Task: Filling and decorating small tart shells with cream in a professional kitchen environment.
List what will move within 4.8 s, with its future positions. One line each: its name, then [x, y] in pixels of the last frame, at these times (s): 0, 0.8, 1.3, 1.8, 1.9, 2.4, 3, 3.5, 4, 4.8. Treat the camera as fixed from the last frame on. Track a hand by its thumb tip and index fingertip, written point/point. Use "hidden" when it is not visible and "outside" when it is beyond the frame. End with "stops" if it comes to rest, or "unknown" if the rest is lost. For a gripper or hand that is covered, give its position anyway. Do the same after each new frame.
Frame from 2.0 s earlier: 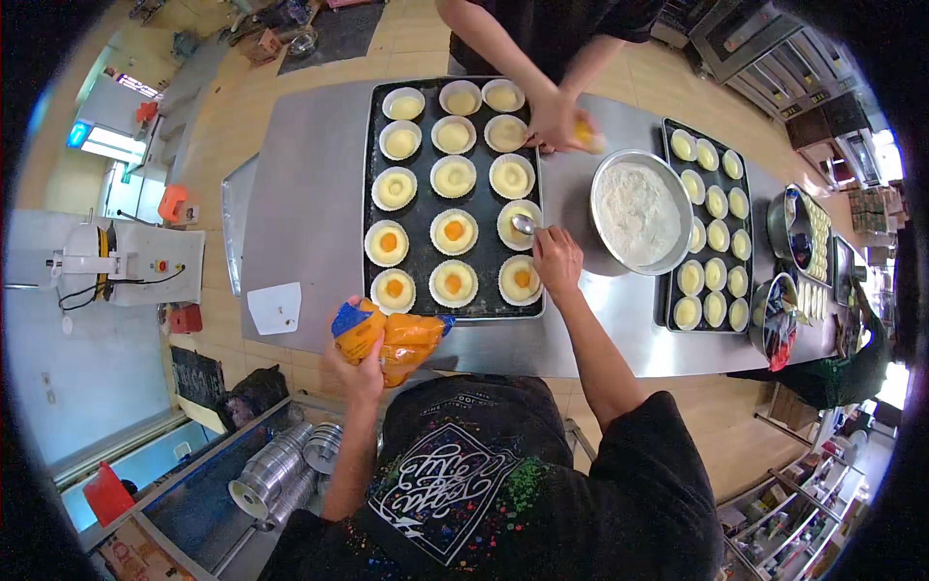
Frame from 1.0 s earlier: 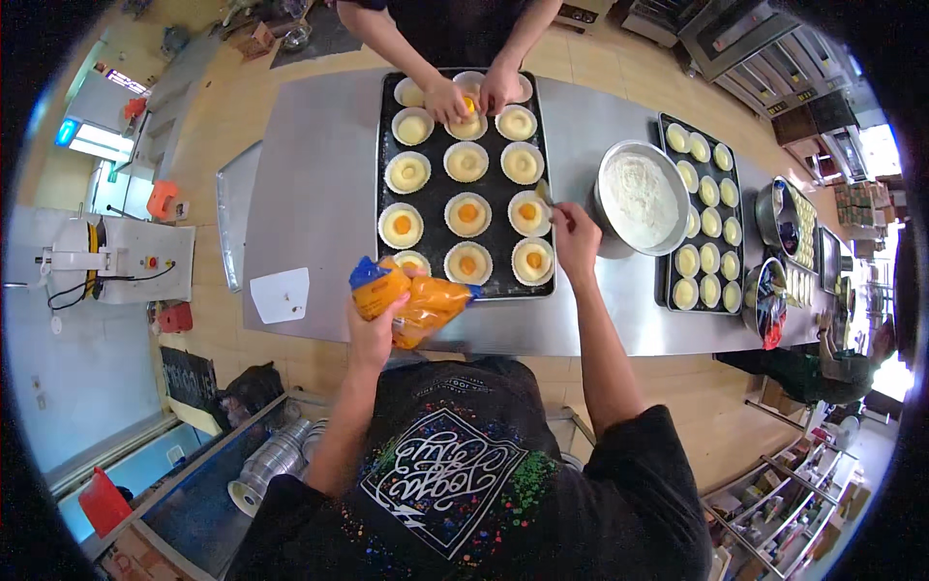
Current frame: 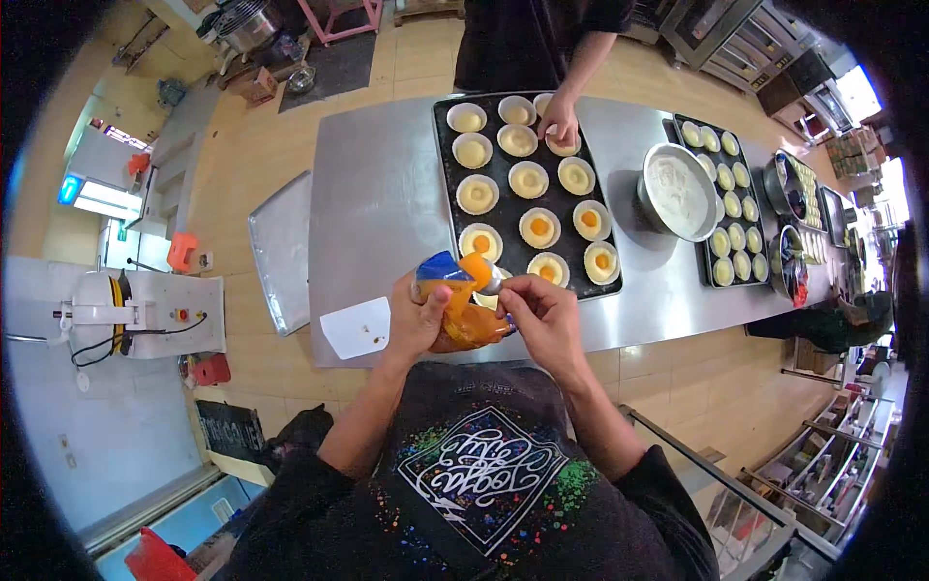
orange and blue plastic bag of filling: [460, 308] [481, 303] [455, 327] [469, 312] [471, 311] [486, 295] [491, 288] [478, 302] [460, 294] [434, 305]
metal spoon: [493, 283] [601, 184] [576, 187] [583, 178] [580, 176] [588, 166] [527, 246] [502, 273] [534, 225] [535, 188]
left hand: [450, 292]/[451, 287] [460, 291]/[450, 290] [428, 312]/[412, 320] [442, 300]/[432, 300] [443, 301]/[433, 300] [464, 281]/[463, 281] [461, 266]/[468, 274] [463, 277]/[462, 285] [452, 274]/[441, 271] [399, 292]/[393, 300]
right hand: [506, 299]/[500, 297] [611, 194]/[605, 195] [584, 194]/[584, 192] [590, 187]/[590, 183] [589, 185]/[590, 181] [595, 177]/[595, 173] [546, 254]/[539, 252] [520, 282]/[512, 281] [545, 232]/[539, 235] [545, 194]/[546, 194]

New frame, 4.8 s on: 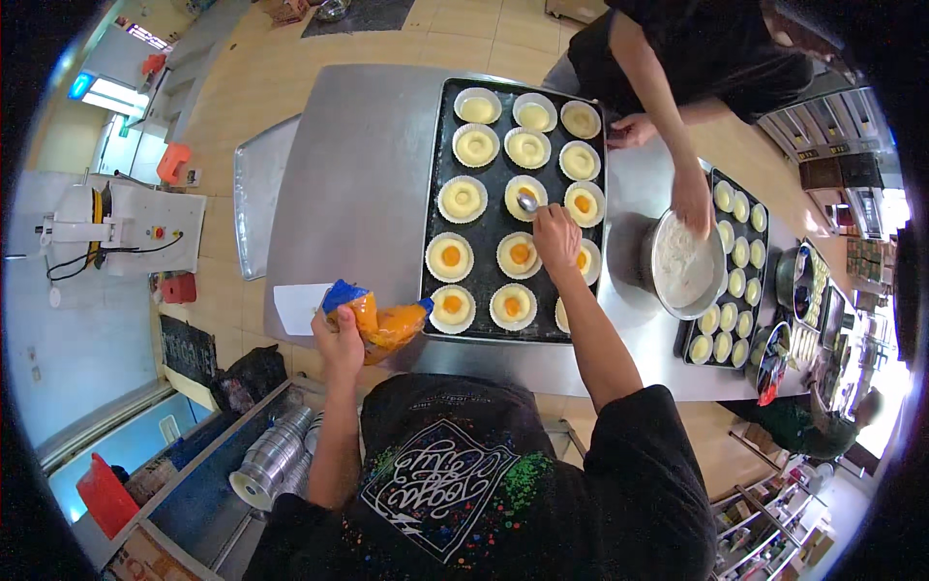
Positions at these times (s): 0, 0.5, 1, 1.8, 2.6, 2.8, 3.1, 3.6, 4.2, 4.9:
orange and blue plastic bag of filling: [379, 324] [390, 322] [404, 318] [394, 320] [403, 310] [399, 316] [393, 320] [383, 305] [349, 301] [360, 290]
metal spoon: [533, 206] [539, 200] [544, 205] [530, 229] [465, 275] [439, 291] [427, 297] [447, 275] [469, 205] [472, 199]
left hand: [342, 308]/[341, 304] [360, 301]/[372, 299] [374, 291]/[388, 294] [360, 294]/[379, 297] [368, 280]/[391, 286] [369, 280]/[392, 287] [370, 282]/[389, 293] [369, 277]/[378, 284] [318, 276]/[339, 286] [328, 260]/[351, 271]
right hand: [541, 217]/[543, 217] [549, 215]/[550, 211] [557, 219]/[559, 214] [543, 237]/[545, 235] [481, 295]/[474, 286] [460, 311]/[455, 304] [443, 317]/[435, 311] [464, 288]/[456, 286] [480, 212]/[483, 211] [484, 210]/[484, 207]

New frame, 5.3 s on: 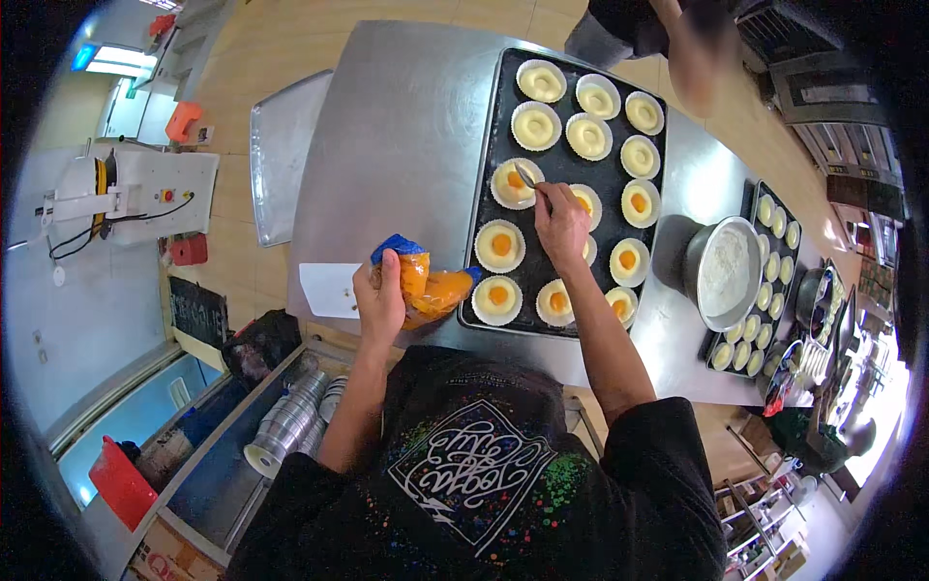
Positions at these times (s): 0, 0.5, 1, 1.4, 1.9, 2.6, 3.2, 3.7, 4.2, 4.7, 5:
orange and blue plastic bag of filling: [425, 286] [441, 281] [448, 313] [455, 310] [442, 278] [429, 240] [433, 249] [446, 286] [434, 351] [438, 361] [457, 343]
metal spoon: [528, 180] [519, 231] [483, 292] [495, 298] [567, 139] [540, 137] [554, 122] [510, 239] [675, 348] [650, 421] [623, 418]
left hand: [389, 250]/[407, 266] [402, 238]/[426, 263] [415, 270]/[436, 289] [442, 277]/[444, 291] [425, 246]/[434, 260] [400, 212]/[416, 230] [398, 214]/[421, 236] [402, 221]/[436, 249] [210, 377]/[423, 196] [465, 371]/[456, 275] [483, 348]/[470, 281]
right hand: [542, 196]/[541, 190] [534, 249]/[526, 242] [505, 308]/[498, 300] [516, 314]/[506, 307] [578, 166]/[579, 156] [551, 152]/[550, 143] [565, 142]/[565, 133] [528, 263]/[518, 256] [495, 371]/[537, 307] [493, 455]/[536, 368] [495, 425]/[539, 372]

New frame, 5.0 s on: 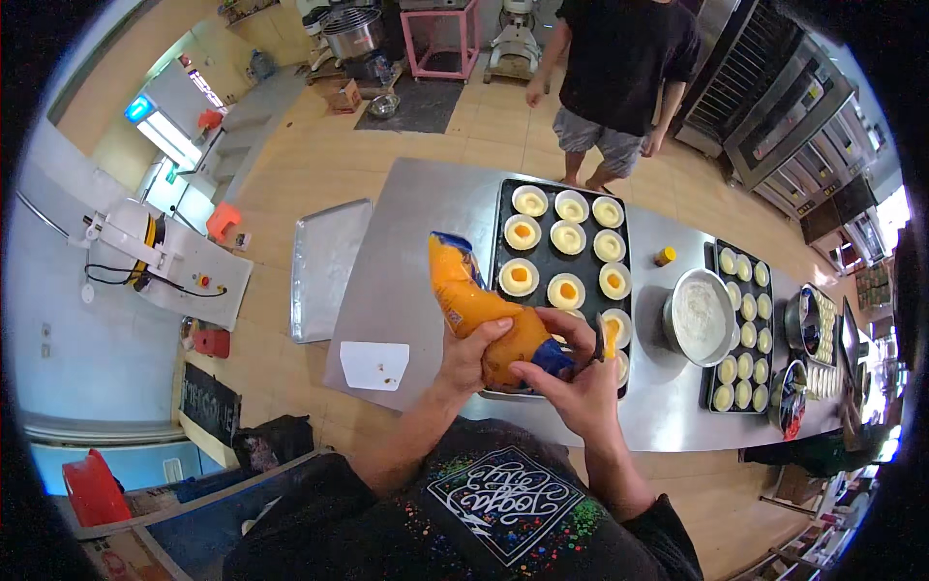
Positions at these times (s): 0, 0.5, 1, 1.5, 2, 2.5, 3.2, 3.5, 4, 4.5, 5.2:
orange and blue plastic bag of filling: [486, 317] [476, 320] [459, 340] [454, 330] [467, 323] [428, 345] [390, 340] [394, 338] [414, 318] [448, 279] [458, 293]
metal spoon: [604, 343] [597, 338] [518, 310] [514, 304] [519, 297] [557, 232] [534, 209] [531, 207] [532, 193] [495, 248] [510, 265]
left hand: [503, 326]/[491, 291] [496, 325]/[491, 289] [424, 325]/[466, 327] [446, 320]/[456, 292] [481, 318]/[481, 304] [417, 327]/[420, 322] [371, 324]/[378, 323] [372, 321]/[384, 320] [388, 302]/[402, 299] [427, 256]/[443, 257] [466, 285]/[464, 288]
right hand: [517, 370]/[540, 318] [558, 381]/[572, 349] [541, 328]/[539, 324] [534, 320]/[532, 317] [538, 305]/[538, 303] [564, 247]/[562, 241] [541, 215]/[543, 212] [540, 218]/[540, 214] [540, 206]/[540, 201] [512, 259]/[507, 252] [524, 270]/[519, 264]

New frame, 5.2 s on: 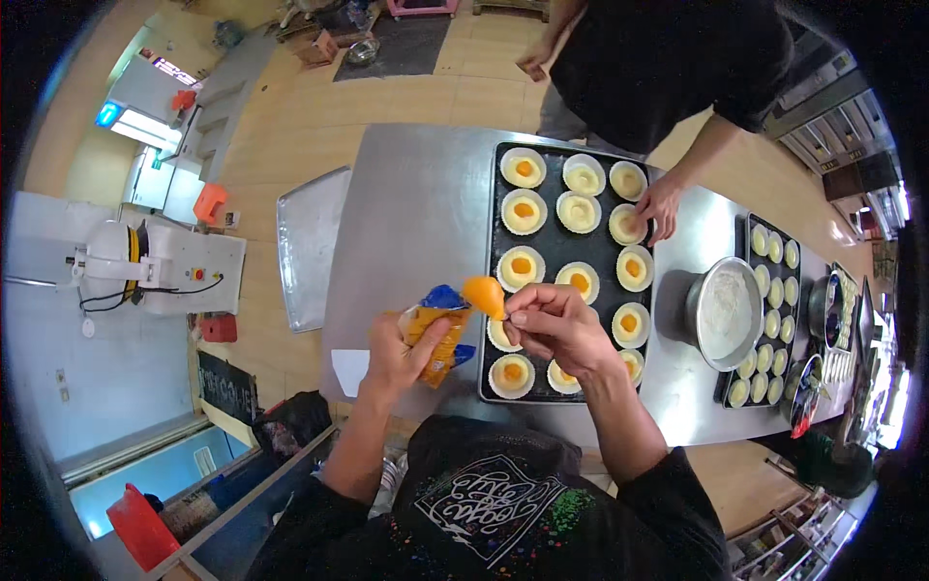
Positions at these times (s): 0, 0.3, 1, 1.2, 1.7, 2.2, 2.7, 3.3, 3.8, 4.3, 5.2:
orange and blue plastic bag of filling: [437, 333] [427, 332] [426, 319] [428, 323] [425, 332] [437, 326] [493, 307] [482, 331] [459, 324] [439, 311] [448, 322]
metal spoon: [498, 308] [598, 209] [584, 214] [588, 213] [589, 212] [594, 212] [577, 266] [536, 309] [605, 214] [583, 222] [585, 216]
left hand: [446, 325]/[445, 322] [419, 310]/[427, 300] [411, 295]/[418, 294] [415, 298]/[420, 296] [406, 308]/[417, 303] [422, 300]/[433, 297] [477, 275]/[492, 282] [474, 308]/[484, 313] [449, 300]/[457, 304] [425, 287]/[439, 288] [433, 297]/[448, 296]
right hand: [517, 314]/[510, 305] [606, 232]/[603, 227] [594, 228]/[594, 224] [596, 226]/[597, 222] [580, 232]/[586, 231] [585, 229]/[593, 222] [597, 281]/[589, 279] [558, 320]/[548, 320] [621, 234]/[617, 230] [595, 238]/[596, 237] [584, 235]/[590, 234]

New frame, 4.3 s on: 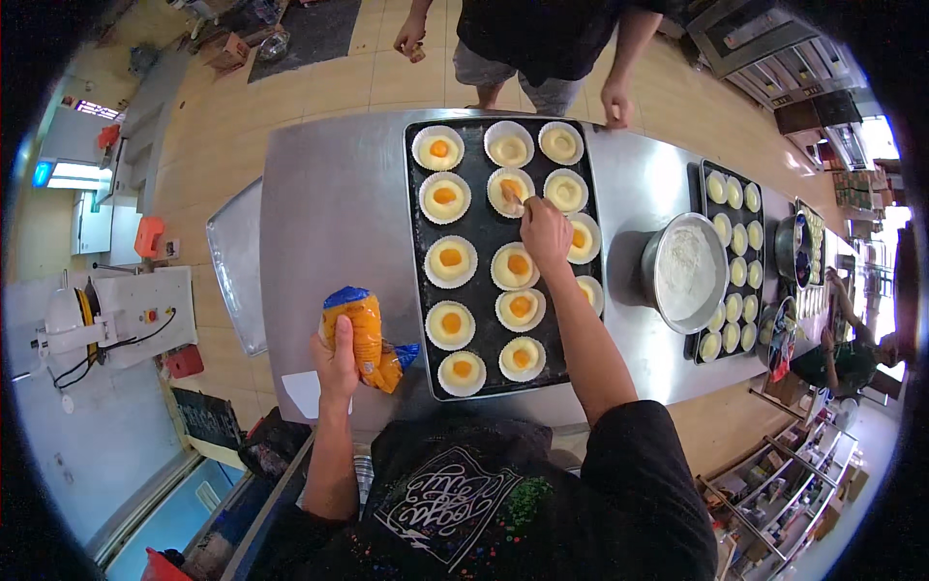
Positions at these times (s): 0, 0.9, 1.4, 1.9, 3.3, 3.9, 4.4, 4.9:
orange and blue plastic bag of filling: [364, 340] [376, 350] [412, 350] [421, 372] [396, 330] [397, 342] [413, 330] [416, 360]
metal spoon: [517, 198] [518, 189] [488, 295] [474, 331] [573, 193] [569, 198] [590, 197] [465, 320]
left hand: [343, 319]/[361, 313] [353, 329]/[371, 320] [391, 322]/[411, 315] [412, 349]/[424, 352] [384, 308]/[390, 302] [383, 319]/[395, 321] [384, 307]/[404, 301] [397, 332]/[413, 329]
right hand: [532, 213]/[532, 212] [520, 211]/[527, 207] [515, 312]/[503, 312] [498, 346]/[487, 347] [583, 209]/[585, 208] [583, 214]/[583, 213] [598, 223]/[599, 211] [494, 339]/[483, 329]

